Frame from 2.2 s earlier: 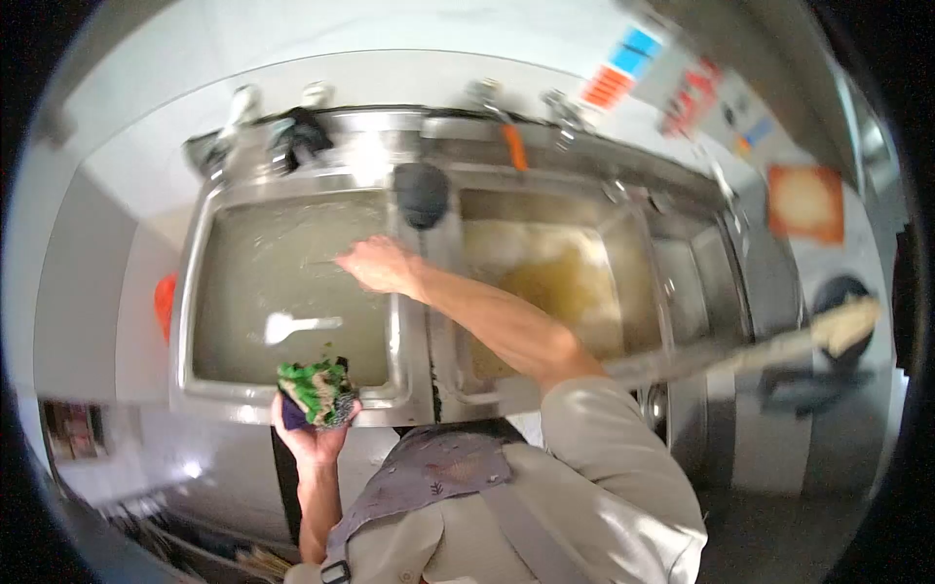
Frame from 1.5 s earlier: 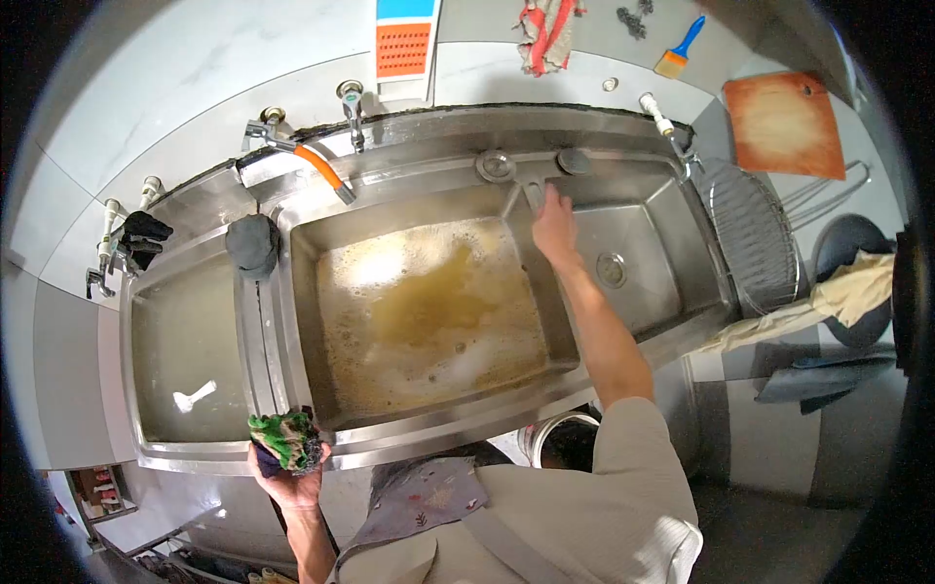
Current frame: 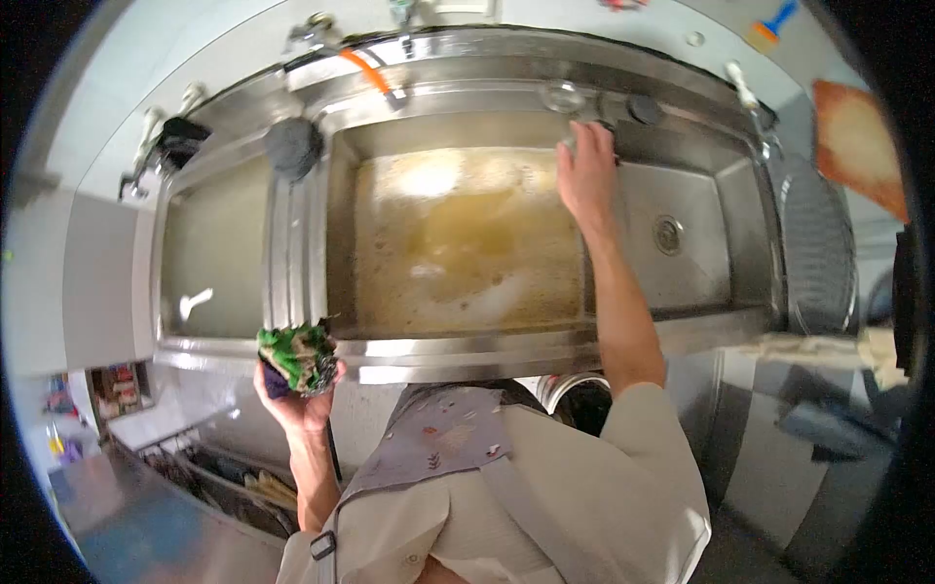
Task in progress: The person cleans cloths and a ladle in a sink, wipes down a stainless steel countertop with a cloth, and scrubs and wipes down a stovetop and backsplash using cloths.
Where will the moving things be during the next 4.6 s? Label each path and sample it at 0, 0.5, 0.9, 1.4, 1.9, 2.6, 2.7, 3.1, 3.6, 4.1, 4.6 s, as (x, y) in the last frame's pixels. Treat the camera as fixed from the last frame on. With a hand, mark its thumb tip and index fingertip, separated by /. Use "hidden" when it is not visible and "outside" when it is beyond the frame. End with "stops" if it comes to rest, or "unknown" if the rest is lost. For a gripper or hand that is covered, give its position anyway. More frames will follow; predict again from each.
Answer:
bundle of green scouring pads and cloths: (298, 359) (268, 414) (263, 417) (260, 403) (259, 401) (260, 381) (260, 379) (262, 378) (256, 357) (254, 343) (255, 361)
left hand: (253, 360)/(284, 329) (237, 427)/(248, 395) (233, 429)/(246, 397) (230, 414)/(246, 381) (228, 410)/(245, 378) (226, 390)/(245, 357) (226, 387)/(245, 356) (228, 385)/(244, 353) (223, 363)/(244, 332) (219, 348)/(243, 318) (222, 366)/(242, 338)
right hand: (562, 146)/(575, 124) (464, 235)/(460, 229) (463, 244)/(459, 231) (466, 241)/(465, 235) (474, 262)/(472, 255) (440, 263)/(426, 246) (461, 249)/(448, 228) (414, 258)/(412, 236) (406, 237)/(403, 219) (463, 320)/(470, 292) (462, 272)/(463, 246)

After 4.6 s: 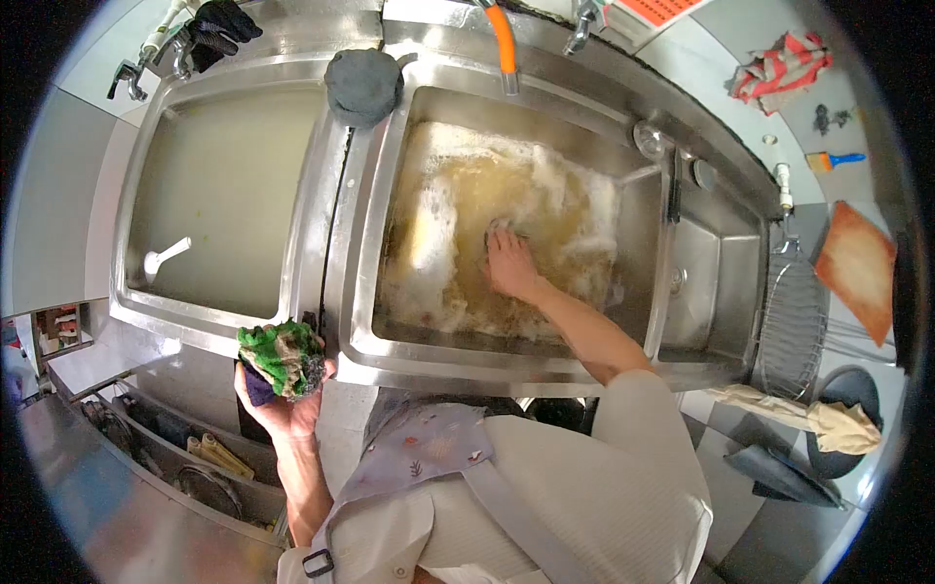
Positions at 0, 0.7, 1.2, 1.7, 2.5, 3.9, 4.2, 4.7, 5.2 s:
bundle of green scouring pads and cloths: (280, 359) (294, 372) (298, 366) (306, 359) (307, 335) stops
left hand: (234, 364)/(263, 326) (245, 377)/(275, 336) (247, 374)/(280, 332) (256, 367)/(290, 325) (261, 342)/(299, 302) (264, 339)/(306, 299) (260, 343)/(306, 298) (260, 341)/(299, 299) (267, 337)/(307, 303)
right hand: (494, 270)/(498, 243) (491, 273)/(504, 247) (489, 273)/(499, 247) (483, 268)/(500, 246) (484, 274)/(492, 245) (504, 322)/(501, 314) (502, 272)/(487, 255) (497, 267)/(492, 242) (501, 279)/(498, 244)

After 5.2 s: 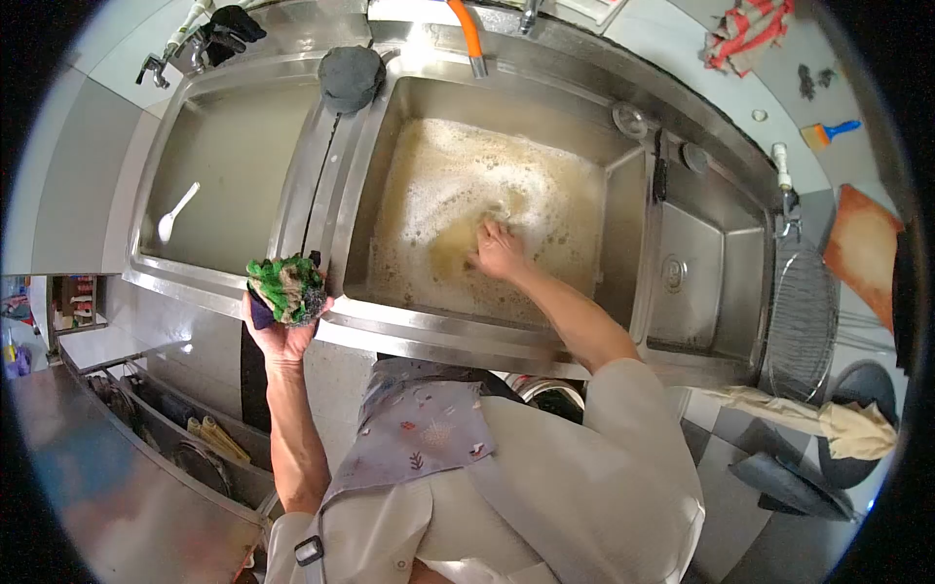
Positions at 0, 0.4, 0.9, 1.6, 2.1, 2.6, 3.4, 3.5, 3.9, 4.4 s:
right hand: (484, 261)/(483, 228) (479, 286)/(475, 277) (493, 305)/(502, 290) (487, 254)/(480, 222) (484, 254)/(487, 237) (473, 249)/(483, 219) (468, 246)/(481, 250) (470, 250)/(483, 244) (468, 242)/(486, 227) (454, 281)/(462, 271)

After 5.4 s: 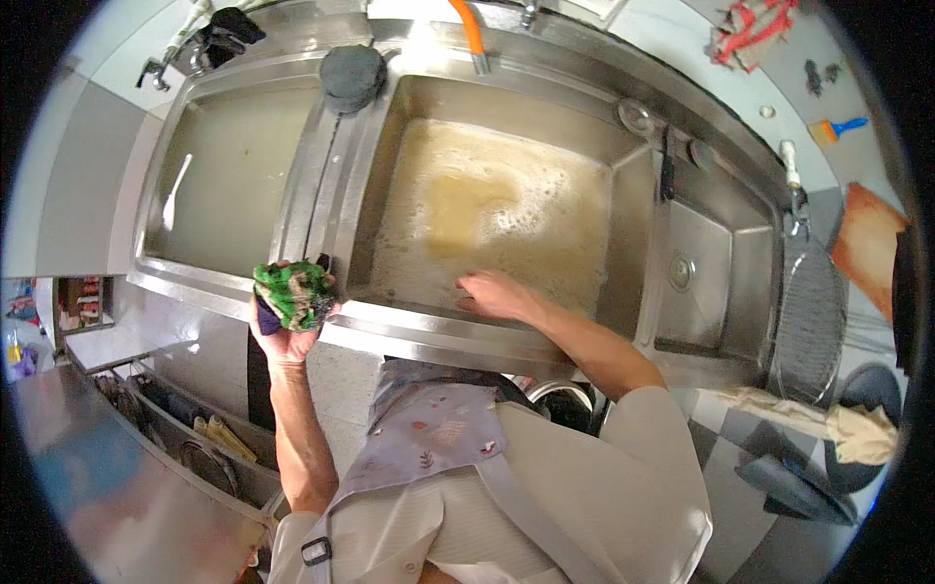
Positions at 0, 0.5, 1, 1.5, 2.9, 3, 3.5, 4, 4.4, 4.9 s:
bundle of green scouring pads and cloths: (294, 295) (291, 295) (193, 288) (137, 298) (153, 256) (159, 241) (147, 251) (136, 281) (143, 279) (137, 272)
white plastic ladle: (174, 196) (174, 196) (174, 196) (174, 196) (192, 173) (178, 179) (137, 218) (133, 252) (141, 249) (130, 241)
left hand: (249, 296)/(286, 261) (247, 293)/(288, 260) (160, 290)/(190, 259) (120, 299)/(137, 276) (134, 249)/(163, 230) (140, 235)/(170, 217) (128, 244)/(160, 224) (117, 277)/(144, 258) (127, 268)/(147, 254) (123, 260)/(141, 248)
right hand: (462, 306)/(467, 291) (462, 274)/(459, 239) (265, 189)/(260, 162) (288, 196)/(294, 178) (195, 185)/(205, 187) (179, 187)/(188, 188) (215, 182)/(229, 173) (278, 186)/(282, 182) (271, 201)/(274, 199) (255, 165)/(260, 158)

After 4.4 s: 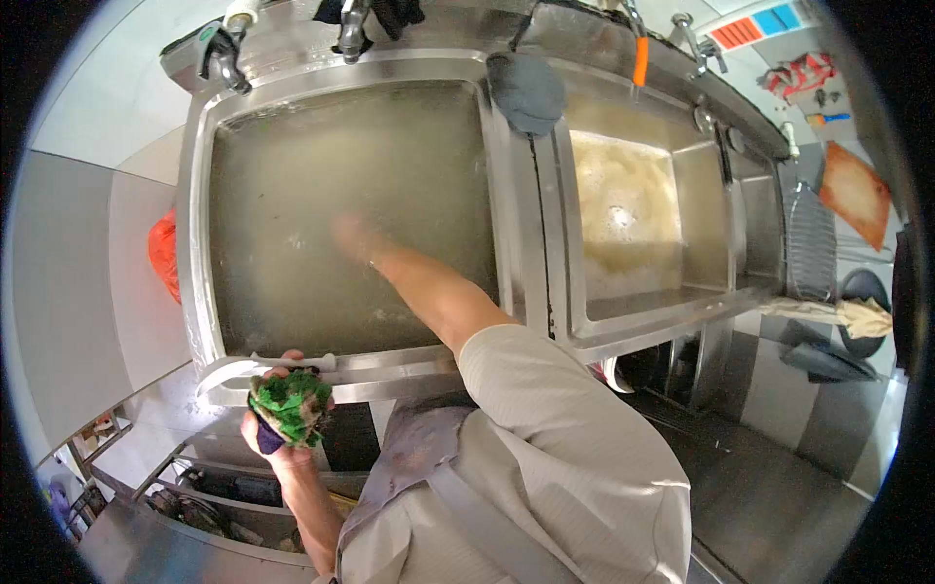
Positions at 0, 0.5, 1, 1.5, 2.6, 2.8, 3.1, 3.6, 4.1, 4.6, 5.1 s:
bundle of green scouring pads and cloths: (291, 407) (279, 404) (293, 403) (325, 399) (331, 407) (349, 387) (382, 372) (376, 390) (454, 382) (647, 344) (666, 373)
white plastic ladle: (257, 365) (233, 365) (254, 367) (282, 357) (285, 369) (307, 343) (364, 319) (375, 350) (471, 343) (666, 304) (682, 336)
dark gray cloth: (526, 92) (526, 92) (526, 92) (526, 92) (519, 101) (527, 171) (542, 317) (612, 347) (703, 312) (759, 294) (737, 258)
round metal sink stopper: hidden (367, 198) (396, 187) (510, 182) (450, 55) stops
left hand: (247, 403)/(279, 369) (237, 396)/(267, 366) (249, 390)/(280, 362) (271, 388)/(313, 357) (280, 408)/(314, 367) (298, 377)/(338, 345) (336, 351)/(396, 330) (343, 358)/(393, 356) (423, 352)/(477, 341) (645, 327)/(658, 310) (657, 359)/(677, 339)
right hand: (342, 237)/(342, 233) (373, 199)/(371, 189) (405, 176)/(397, 163) (515, 192)/(513, 174) (496, 83)/(506, 56) (510, 178)/(524, 132) (523, 327)/(548, 283) (600, 346)/(628, 323) (700, 306)/(718, 299) (759, 284)/(768, 287) (737, 248)/(745, 233)

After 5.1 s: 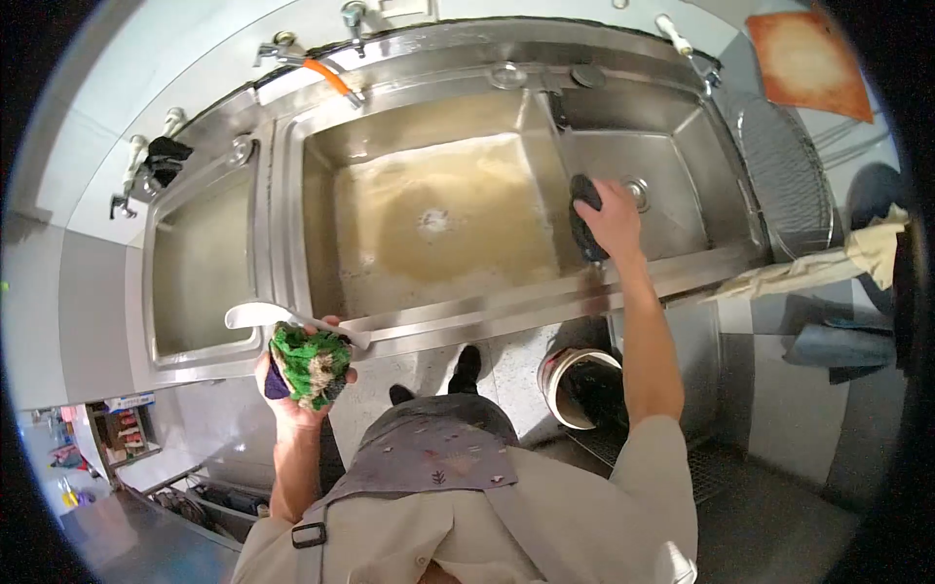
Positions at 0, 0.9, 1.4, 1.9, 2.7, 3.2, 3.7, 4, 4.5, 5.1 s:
bundle of green scouring pads and cloths: (308, 365) (279, 406) (299, 420) (337, 425) (339, 423) (289, 429) (228, 519) outside outside outside
white plastic ladle: (283, 317) (245, 398) (274, 435) (333, 458) (355, 452) (303, 455) (232, 545) outside outside outside
dark gray cloth: (589, 218) (333, 248) (207, 268) (195, 269) (321, 429) (295, 448) (211, 504) (202, 531) (171, 464) (150, 448)
left hand: (267, 341)/(308, 325) (254, 419)/(263, 387) (289, 448)/(276, 420) (347, 452)/(327, 442) (361, 440)/(345, 451) (304, 440)/(296, 458) (228, 539)/(235, 540) outside outside outside
right hand: (585, 204)/(597, 180) (335, 258)/(326, 231) (216, 276)/(205, 263) (183, 279)/(181, 271) (328, 451)/(340, 446) (311, 472)/(324, 462) (221, 522)/(232, 521) (201, 532)/(218, 528) (179, 466)/(165, 449) (153, 447)/(144, 435)

